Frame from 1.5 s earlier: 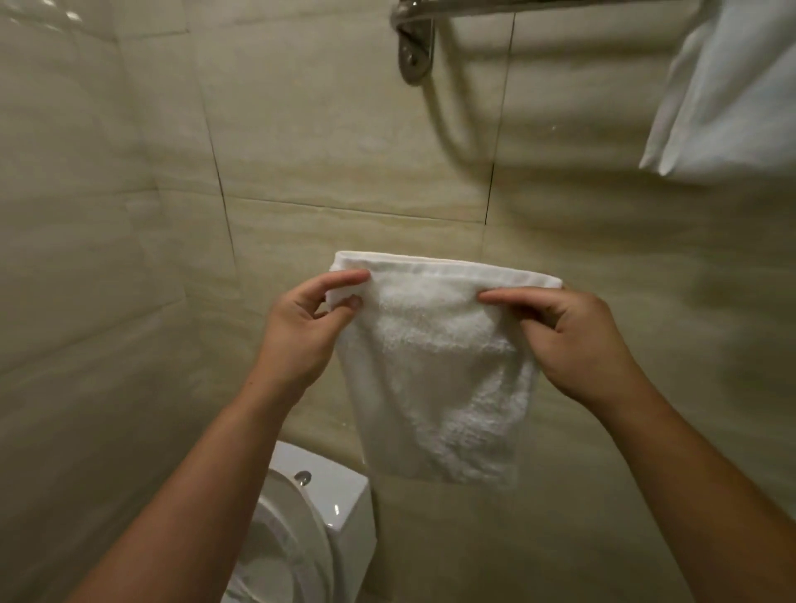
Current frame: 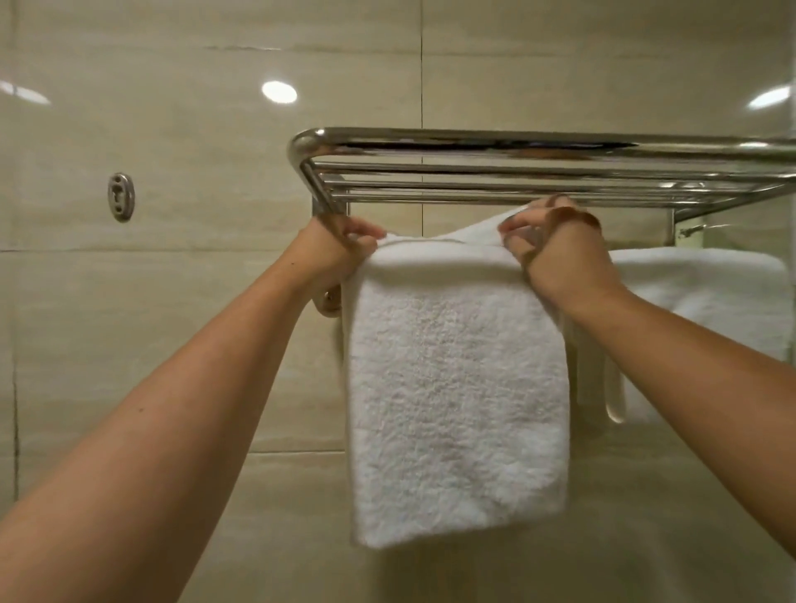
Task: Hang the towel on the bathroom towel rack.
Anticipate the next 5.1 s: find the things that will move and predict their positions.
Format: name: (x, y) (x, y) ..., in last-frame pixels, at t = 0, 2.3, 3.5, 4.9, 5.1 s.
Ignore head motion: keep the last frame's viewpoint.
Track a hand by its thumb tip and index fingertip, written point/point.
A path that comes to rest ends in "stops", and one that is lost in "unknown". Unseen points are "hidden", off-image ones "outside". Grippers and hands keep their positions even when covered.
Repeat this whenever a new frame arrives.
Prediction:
small white hand towel: (456, 379) (460, 324) (466, 320) hidden hidden
left hand: (374, 236)/(387, 232) (382, 362)/(383, 348) (396, 371)/(380, 354) unknown
right hand: (510, 230)/(500, 225) (515, 391)/(513, 385) (505, 383)/(503, 395) outside unknown

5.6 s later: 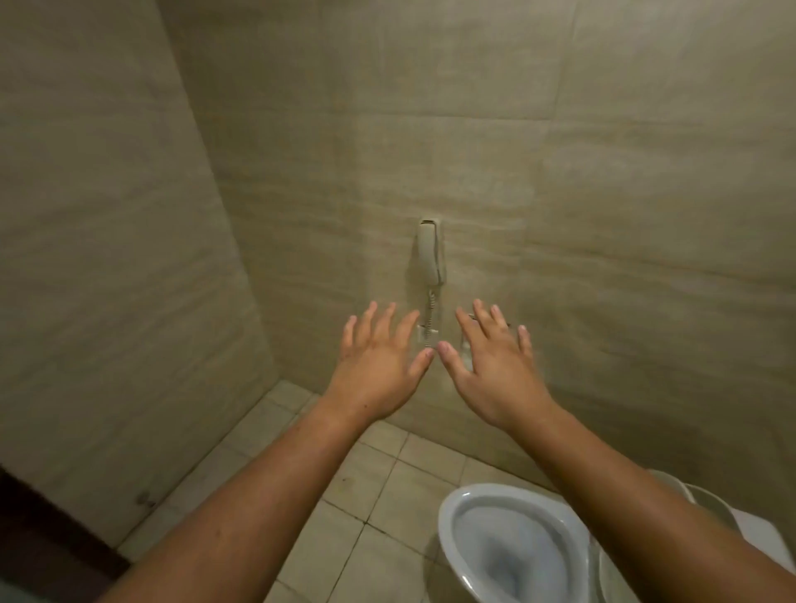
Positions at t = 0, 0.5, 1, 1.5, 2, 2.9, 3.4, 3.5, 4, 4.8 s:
left hand: (430, 345)/(413, 306) (152, 462)/(127, 410) outside outside outside unknown
right hand: (442, 340)/(459, 303) (149, 474)/(191, 399) outside outside outside unknown

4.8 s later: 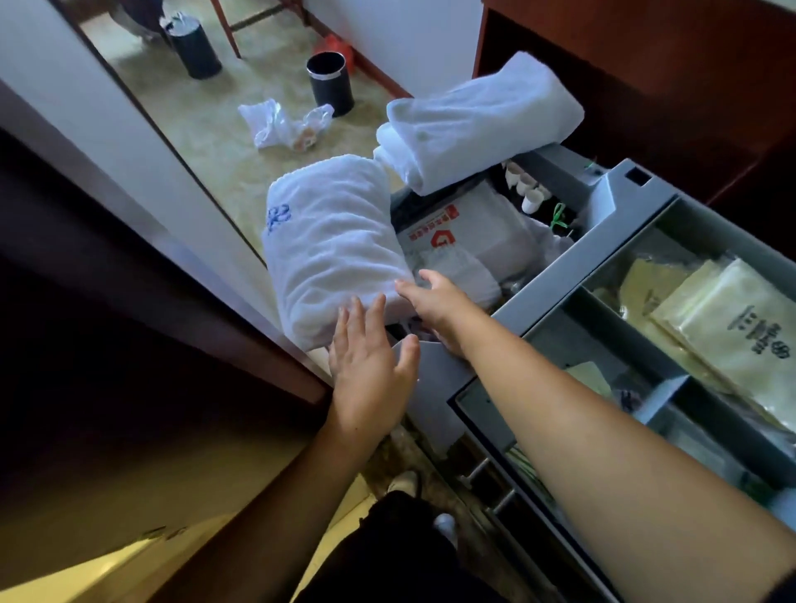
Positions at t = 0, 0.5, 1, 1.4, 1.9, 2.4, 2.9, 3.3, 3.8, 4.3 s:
folded white bath towel with blue logo: (336, 246) (334, 243) (360, 205) (507, 201) (678, 222) (779, 400) (759, 514) (781, 573) outside outside
left hand: (408, 331)/(377, 288) (414, 337)/(380, 287) (425, 313)/(395, 253) (421, 234)/(397, 202) (424, 185)/(465, 191) (499, 222)/(575, 291) (630, 346)/(629, 352) (644, 372)/(638, 315) (700, 489)/(754, 521) outside
right hand: (389, 279)/(417, 271) (367, 272)/(403, 236) (417, 195)/(454, 123) (547, 136)/(592, 4) outside outside outside outside outside unknown

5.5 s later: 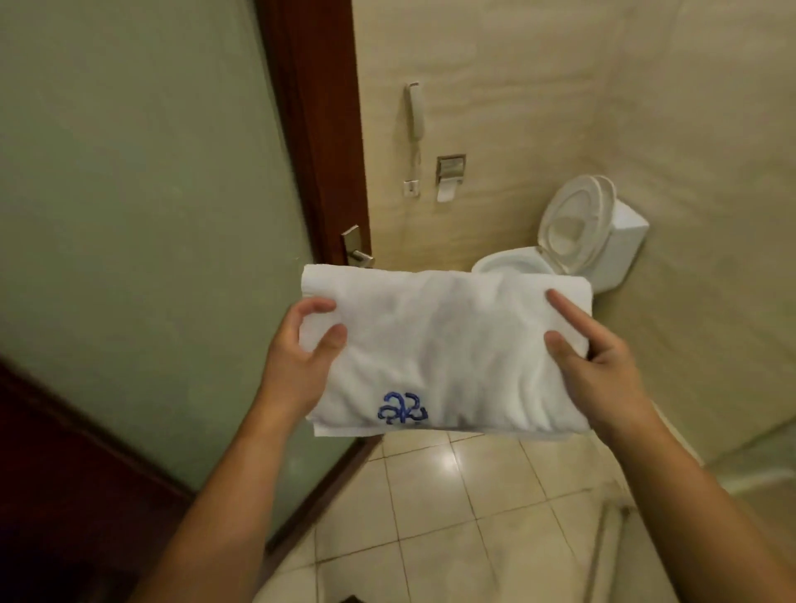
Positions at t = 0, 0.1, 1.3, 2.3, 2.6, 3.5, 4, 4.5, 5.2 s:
folded white bath towel with blue logo: (445, 351) (476, 337) (640, 174) outside outside outside outside outside outside
left hand: (342, 327)/(333, 309) (382, 307)/(375, 289) (579, 144)/(579, 132) outside outside outside unknown
right hand: (550, 328)/(551, 289) (587, 319)/(592, 280) (722, 166)/(738, 134) outside outside outside unknown

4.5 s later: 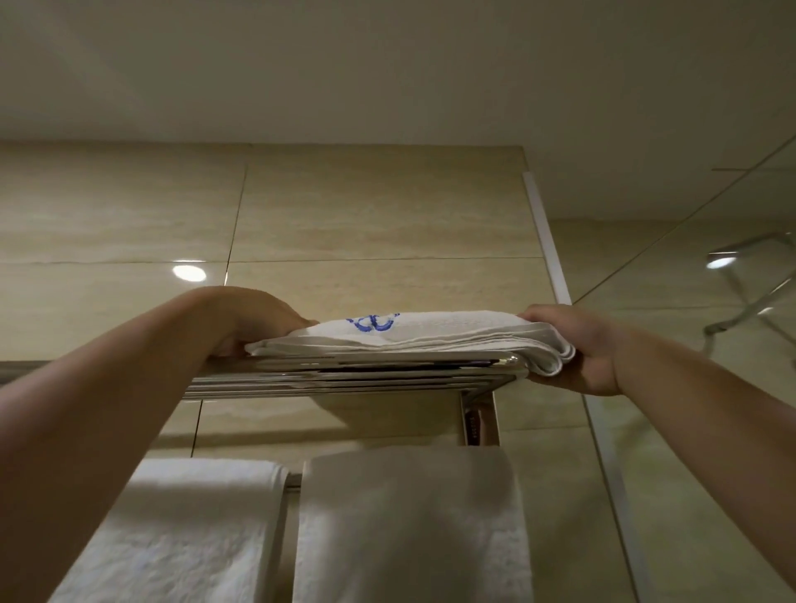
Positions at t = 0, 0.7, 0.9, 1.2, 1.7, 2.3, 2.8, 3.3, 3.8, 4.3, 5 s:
folded white bath towel with blue logo: (417, 338) (430, 356) (430, 356) (430, 356) hidden hidden hidden hidden hidden hidden hidden
left hand: (322, 347)/(303, 354) (326, 289)/(307, 326) (307, 293)/(303, 307) (178, 319)/(180, 285) unknown
right hand: (515, 328)/(500, 343) (511, 283)/(539, 282) (377, 265)/(403, 253) (178, 310)/(219, 274) unknown

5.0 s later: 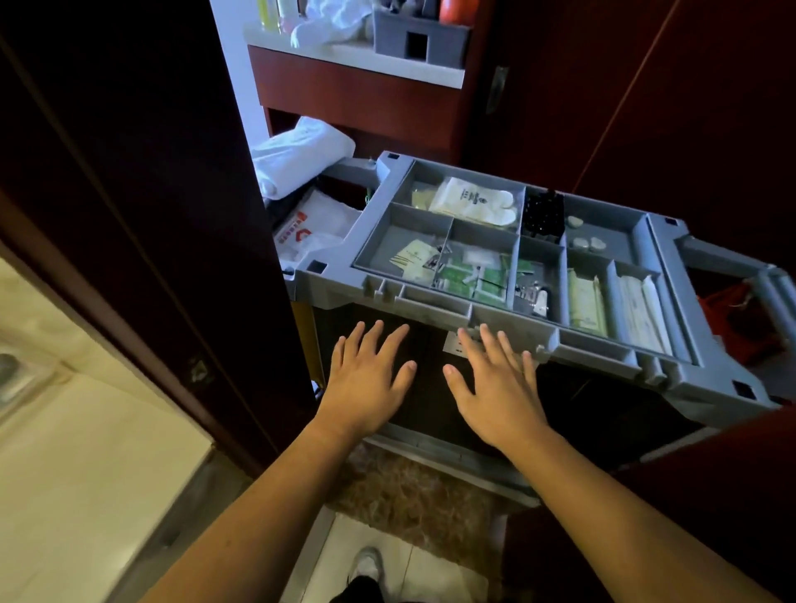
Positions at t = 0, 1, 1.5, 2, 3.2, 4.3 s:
plain folded white bath towel: (298, 157) (298, 157) (298, 157) (298, 147) (312, 89) (459, 202)
left hand: (411, 357)/(402, 318) (391, 218)/(379, 205) (322, 166)/(298, 167) (275, 164)/(251, 169) (295, 76)/(290, 56) (381, 168)/(383, 163)
right hand: (450, 362)/(464, 325) (430, 232)/(434, 210) (395, 197)/(391, 185) (373, 185)/(371, 174) (403, 179)/(403, 165) (524, 164)/(513, 174)

